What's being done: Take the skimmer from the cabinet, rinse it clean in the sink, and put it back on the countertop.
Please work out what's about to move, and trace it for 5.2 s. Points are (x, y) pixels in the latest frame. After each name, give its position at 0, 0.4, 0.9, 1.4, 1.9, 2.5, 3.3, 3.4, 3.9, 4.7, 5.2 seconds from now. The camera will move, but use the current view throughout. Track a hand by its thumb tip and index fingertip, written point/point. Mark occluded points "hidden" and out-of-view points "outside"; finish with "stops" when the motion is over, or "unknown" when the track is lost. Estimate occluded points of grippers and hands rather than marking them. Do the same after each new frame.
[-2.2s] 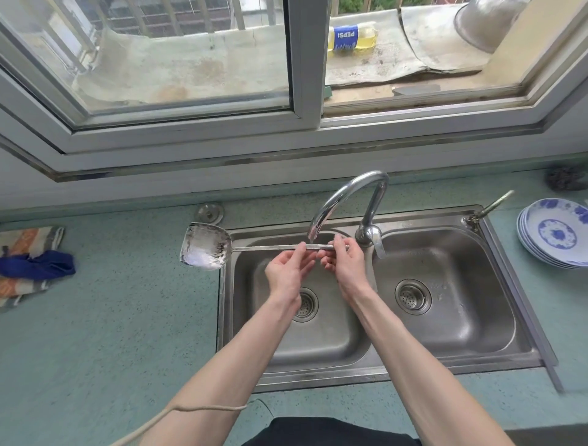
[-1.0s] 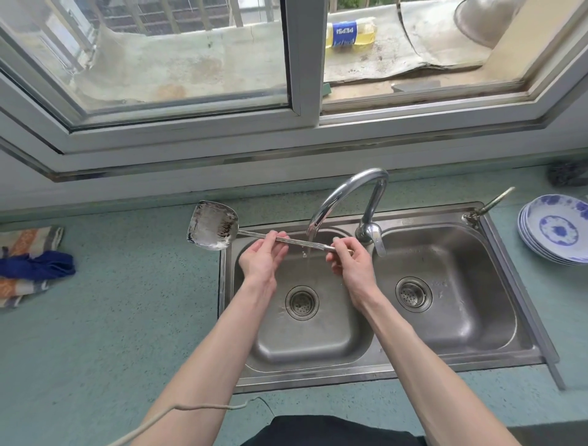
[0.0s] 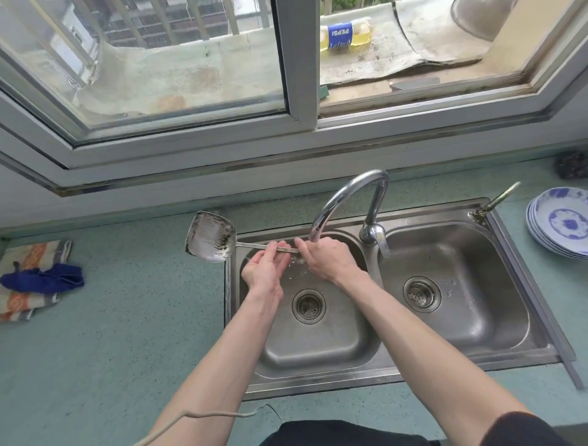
metal spatula: (266, 247) (266, 244) (278, 237) (299, 242) (326, 252) (343, 262) (367, 269) (368, 269) (374, 271) (371, 267) (366, 275)
left hand: (278, 245)/(276, 246) (278, 242)/(276, 244) (286, 235)/(285, 236) (326, 250)/(323, 249) (311, 242)/(314, 241) (328, 253)/(328, 252) (314, 257)/(307, 253) (315, 258)/(307, 251) (301, 250)/(301, 266) (300, 255)/(288, 241) (326, 286)/(311, 243)
right hand: (296, 238)/(308, 251) (298, 238)/(307, 251) (321, 236)/(335, 259) (332, 246)/(335, 265) (360, 257)/(364, 280) (384, 267)/(387, 293) (425, 263)/(439, 296) (427, 263)/(440, 296) (427, 262)/(440, 287) (421, 262)/(436, 289) (411, 272)/(428, 302)

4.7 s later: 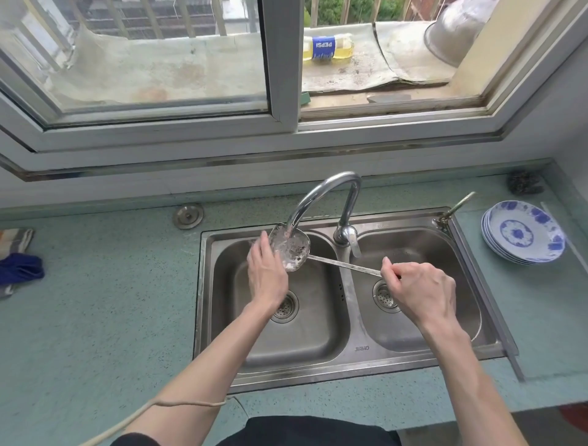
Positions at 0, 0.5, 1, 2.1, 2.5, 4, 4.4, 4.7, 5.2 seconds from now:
metal spatula: (342, 264) (337, 271) (327, 272) (339, 273) (347, 270) (345, 274) (345, 277) (343, 277) (342, 283)
left hand: (276, 251)/(265, 238) (300, 283)/(287, 241) (301, 286)/(289, 246) (276, 244)/(275, 250) (289, 260)/(288, 252) (295, 250)/(286, 250) (287, 244)/(286, 245) (293, 250)/(288, 252) (298, 269)/(294, 252)
right hand: (387, 259)/(399, 285) (377, 268)/(391, 296) (364, 272)/(376, 301) (382, 268)/(396, 302) (389, 263)/(402, 294) (387, 269)/(408, 300) (387, 271)/(405, 300) (385, 270)/(401, 300) (380, 274)/(399, 303)

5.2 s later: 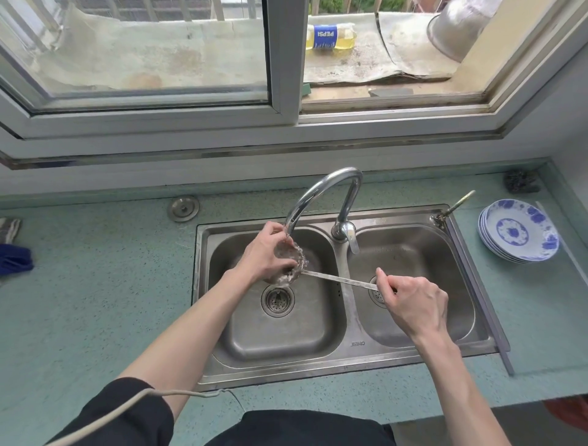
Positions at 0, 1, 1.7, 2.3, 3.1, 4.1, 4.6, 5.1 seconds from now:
metal spatula: (340, 280) (318, 260) (307, 251) (295, 242) (255, 230) (246, 236) (283, 242) (290, 238)
left hand: (296, 264)/(292, 248) (284, 243)/(293, 246) (284, 231)/(292, 233) (292, 234)/(297, 233) (282, 234)/(277, 231) (257, 231)/(252, 236) (288, 240)/(296, 242) (275, 226)/(281, 227)
right hand: (379, 271)/(397, 300) (360, 267)/(374, 296) (347, 259)/(360, 289) (333, 252)/(345, 279) (311, 241)/(316, 258) (288, 237)/(292, 253) (319, 241)/(328, 254) (320, 246)/(329, 257)

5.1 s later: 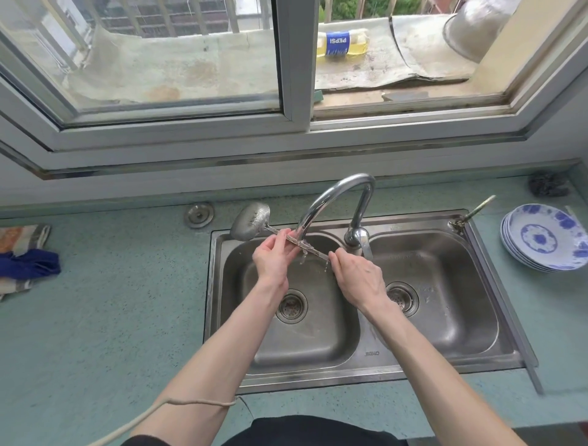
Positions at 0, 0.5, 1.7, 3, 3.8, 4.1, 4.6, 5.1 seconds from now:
metal spatula: (301, 245) (277, 242) (317, 253) (348, 275) (337, 272) (333, 274) (325, 280) (324, 279)
left hand: (286, 233)/(292, 234) (261, 232)/(267, 233) (313, 245)/(309, 245) (283, 236)/(289, 244) (305, 256)/(304, 259) (313, 261)/(310, 262) (312, 268)/(313, 271) (310, 267)/(312, 269)
right hand: (331, 253)/(341, 264) (304, 238)/(315, 249) (324, 251)/(337, 266) (362, 275)/(379, 290) (345, 269)/(353, 292) (344, 273)/(344, 289) (360, 270)/(356, 261) (365, 281)/(366, 246)

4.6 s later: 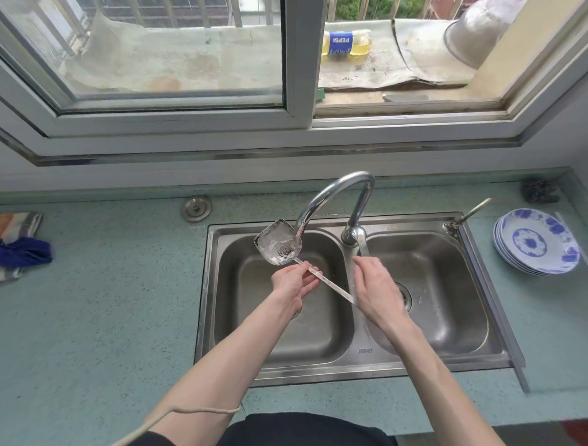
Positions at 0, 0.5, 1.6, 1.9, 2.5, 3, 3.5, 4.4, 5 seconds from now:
metal spatula: (322, 277) (320, 276) (297, 291) (293, 290) (241, 330) outside outside hidden hidden
left hand: (309, 265)/(310, 268) (307, 263)/(309, 265) (286, 272)/(282, 281) (280, 275)/(281, 281) (240, 323)/(242, 321) outside outside unknown
right hand: (357, 268)/(353, 259) (361, 279)/(362, 245) (319, 313)/(311, 328) (322, 311)/(314, 325) (293, 352)/(291, 369) outside outside unknown

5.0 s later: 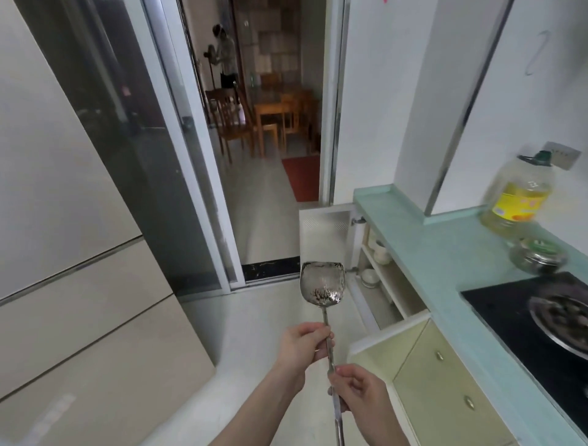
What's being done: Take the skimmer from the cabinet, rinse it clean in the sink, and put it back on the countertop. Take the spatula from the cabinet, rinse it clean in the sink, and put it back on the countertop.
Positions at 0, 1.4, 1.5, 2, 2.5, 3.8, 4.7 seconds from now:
metal spatula: (329, 342) (336, 197) (340, 195) (367, 195) (387, 209) (443, 233) (443, 228)
left hand: (328, 332)/(330, 333) (338, 190)/(338, 192) (343, 189)/(343, 191) (371, 191)/(371, 191) (393, 207)/(395, 207) (446, 232)/(449, 231) (432, 214)/(435, 215)
right hand: (331, 380)/(333, 380) (332, 203)/(332, 205) (337, 200)/(336, 202) (361, 201)/(362, 201) (377, 208)/(376, 210) (432, 234)/(432, 234) (440, 220)/(446, 227)

